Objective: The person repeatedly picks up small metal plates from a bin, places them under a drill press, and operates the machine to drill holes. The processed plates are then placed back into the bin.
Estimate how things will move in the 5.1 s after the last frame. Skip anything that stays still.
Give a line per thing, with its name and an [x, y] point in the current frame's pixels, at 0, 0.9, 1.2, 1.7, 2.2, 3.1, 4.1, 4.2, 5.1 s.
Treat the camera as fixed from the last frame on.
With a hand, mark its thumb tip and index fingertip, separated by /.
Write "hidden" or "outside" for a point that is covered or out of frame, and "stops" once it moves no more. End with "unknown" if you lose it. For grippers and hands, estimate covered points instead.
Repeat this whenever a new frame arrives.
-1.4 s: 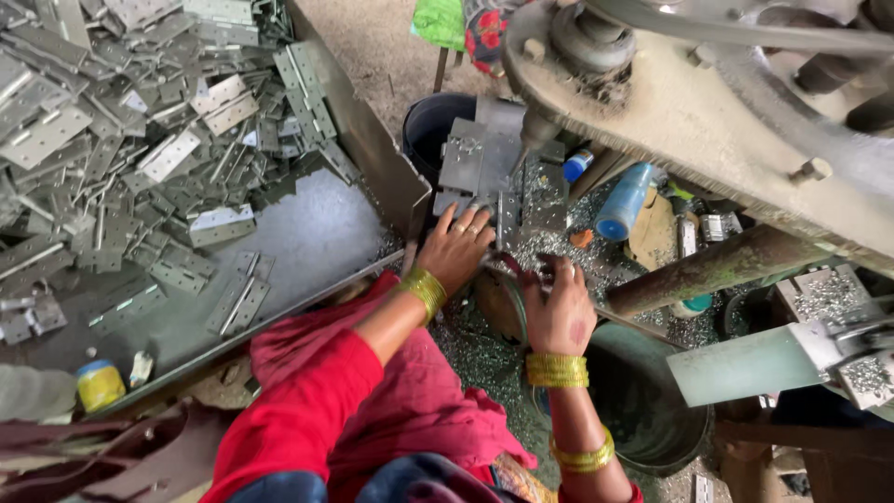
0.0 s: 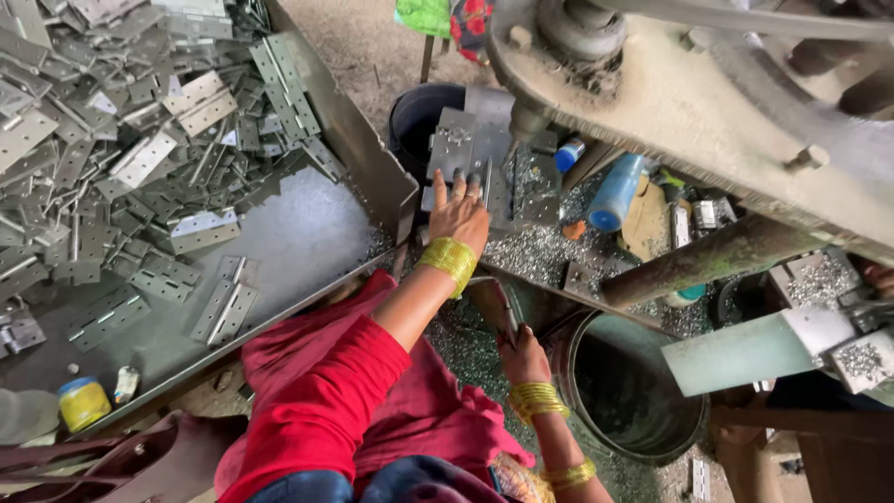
bent metal lever handle: [504, 307] [505, 309] [515, 308] [516, 282] [511, 246] [503, 256] stops
steel hinge plate: [472, 176] [474, 158] [478, 151] [459, 188] hidden hidden hidden hidden hidden
steel hinge plate: [226, 307] [226, 307] [226, 307] [226, 307] [247, 285] [420, 252] hidden hidden hidden
steel hinge plate: hidden hidden hidden hidden hidden [251, 283] [262, 271] [272, 271] [244, 271]
left hand: [478, 209]/[479, 196] [482, 193]/[479, 183] [489, 183]/[485, 174] [466, 222]/[474, 200] [251, 301]/[244, 292] [412, 254]/[411, 239] [274, 278]/[247, 267] [285, 283]/[257, 270] [260, 272]/[263, 258]
right hand: [502, 336]/[518, 330] [497, 342]/[513, 341] [507, 330]/[524, 325] [520, 330]/[531, 327] [537, 260]/[552, 254] [516, 279]/[532, 274] [527, 278]/[540, 271] [528, 275]/[540, 267] [523, 271]/[538, 271]

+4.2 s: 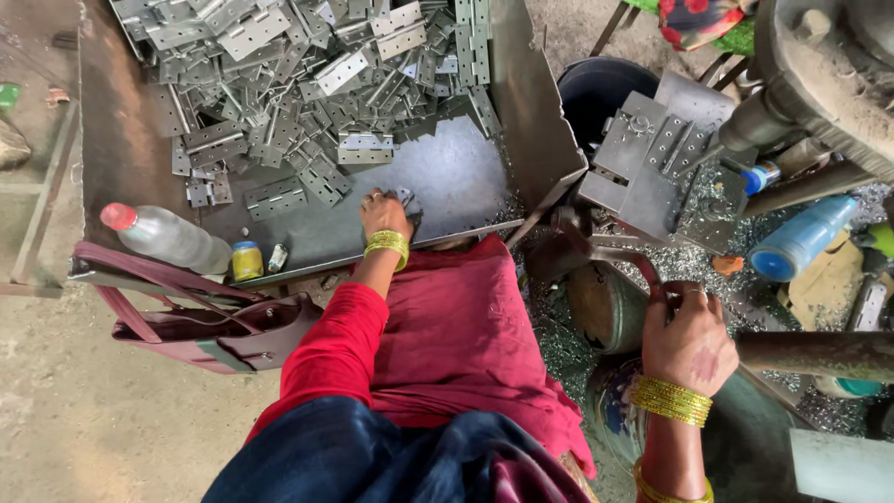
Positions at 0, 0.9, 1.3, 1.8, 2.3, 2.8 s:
bent metal lever handle: [641, 261] [642, 262] [641, 263] [635, 264] [628, 282] [609, 317]
steel hinge plate: [402, 204] [381, 196] [374, 216] [588, 206] [634, 199] [640, 175]
left hand: [406, 219]/[387, 199] [390, 202]/[395, 189] [383, 208]/[368, 187] [563, 210]/[569, 183] [632, 227]/[619, 210] [625, 209]/[625, 196]
right hand: [660, 294]/[676, 291] [655, 288]/[672, 294] [655, 294]/[669, 293] [634, 294]/[653, 293] [625, 302]/[644, 287] [592, 338]/[605, 338]

